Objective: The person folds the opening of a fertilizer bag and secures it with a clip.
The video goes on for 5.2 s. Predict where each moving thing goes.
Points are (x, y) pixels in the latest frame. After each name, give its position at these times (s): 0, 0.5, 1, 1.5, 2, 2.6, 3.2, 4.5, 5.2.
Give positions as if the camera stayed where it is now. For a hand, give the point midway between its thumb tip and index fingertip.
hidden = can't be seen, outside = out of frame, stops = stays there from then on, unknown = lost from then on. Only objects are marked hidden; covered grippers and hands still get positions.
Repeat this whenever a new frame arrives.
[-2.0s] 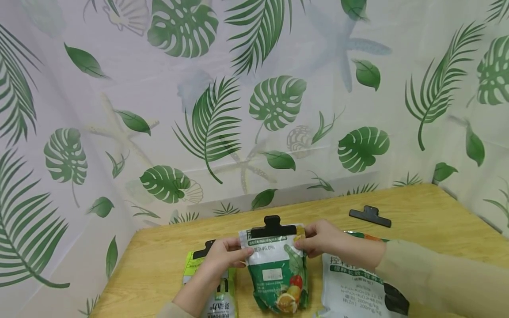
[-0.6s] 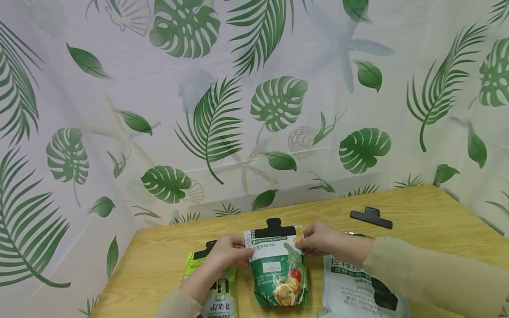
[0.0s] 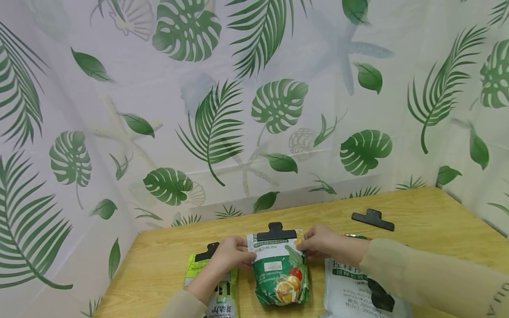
left hand: (263, 245) (264, 245) (264, 248) (262, 248) (263, 247) (264, 248) (264, 248) (265, 241) (276, 240)
right hand: (303, 242) (304, 243) (303, 244) (303, 244) (305, 242) (305, 242) (305, 243) (312, 240) (322, 241)

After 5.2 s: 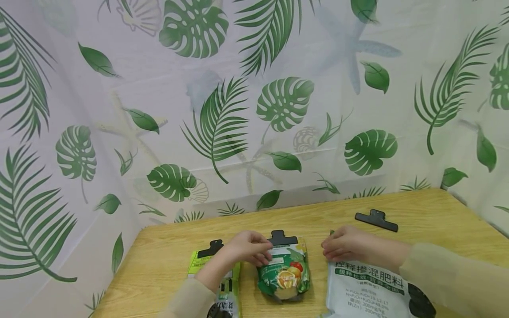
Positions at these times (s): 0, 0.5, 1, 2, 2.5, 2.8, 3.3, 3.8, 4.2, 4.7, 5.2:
left hand: (279, 239) (289, 238) (301, 238) (324, 241) (331, 246) (332, 247) (331, 245) (333, 247) stops
right hand: (325, 240) (336, 240) (348, 241) (381, 249) (396, 255) (404, 257) (411, 263) (413, 264) (411, 263) (408, 263) (404, 262)

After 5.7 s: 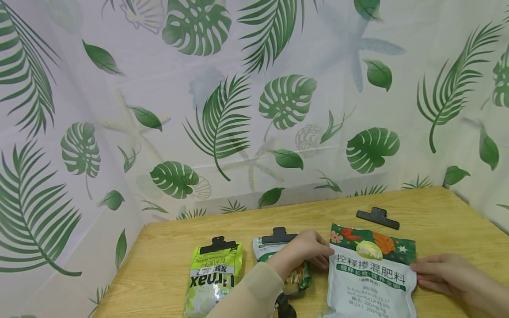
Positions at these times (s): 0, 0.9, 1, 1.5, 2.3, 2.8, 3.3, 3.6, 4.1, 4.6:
large white fertilizer bag with floral green top: (371, 281) (370, 279) (370, 279) (371, 276) (373, 269) (374, 263) (375, 258) (376, 254) (377, 246) (375, 244)
left hand: (335, 246) (334, 245) (333, 245) (333, 241) (334, 234) (333, 229) (334, 223) (334, 221) (335, 213) (331, 214)
right hand: (404, 258) (403, 254) (403, 253) (402, 248) (405, 234) (405, 226) (410, 217) (410, 212) (416, 204) (412, 205)

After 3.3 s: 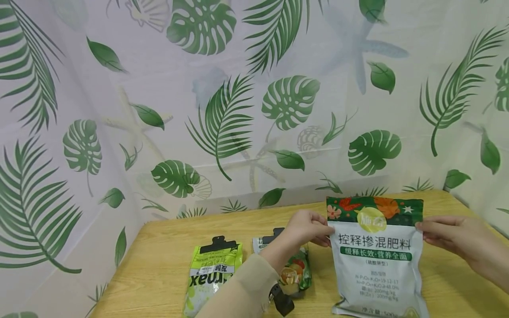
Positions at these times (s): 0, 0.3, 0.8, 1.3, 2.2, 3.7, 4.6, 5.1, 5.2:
large white fertilizer bag with floral green top: (376, 260) (378, 256) (378, 248) (377, 246) (379, 252) stops
left hand: (335, 224) (335, 222) (336, 215) (333, 215) (333, 222) (336, 209) stops
right hand: (411, 219) (412, 215) (417, 206) (413, 207) (416, 216) (418, 212) (417, 203) stops

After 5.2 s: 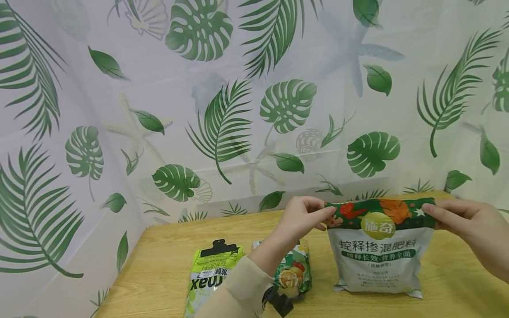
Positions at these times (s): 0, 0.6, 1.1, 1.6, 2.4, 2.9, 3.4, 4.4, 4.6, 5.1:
left hand: (336, 210) (336, 206) (336, 204) (336, 210) (337, 216) (337, 217) (337, 220) stops
right hand: (416, 206) (417, 206) (414, 200) (413, 206) (409, 213) stops

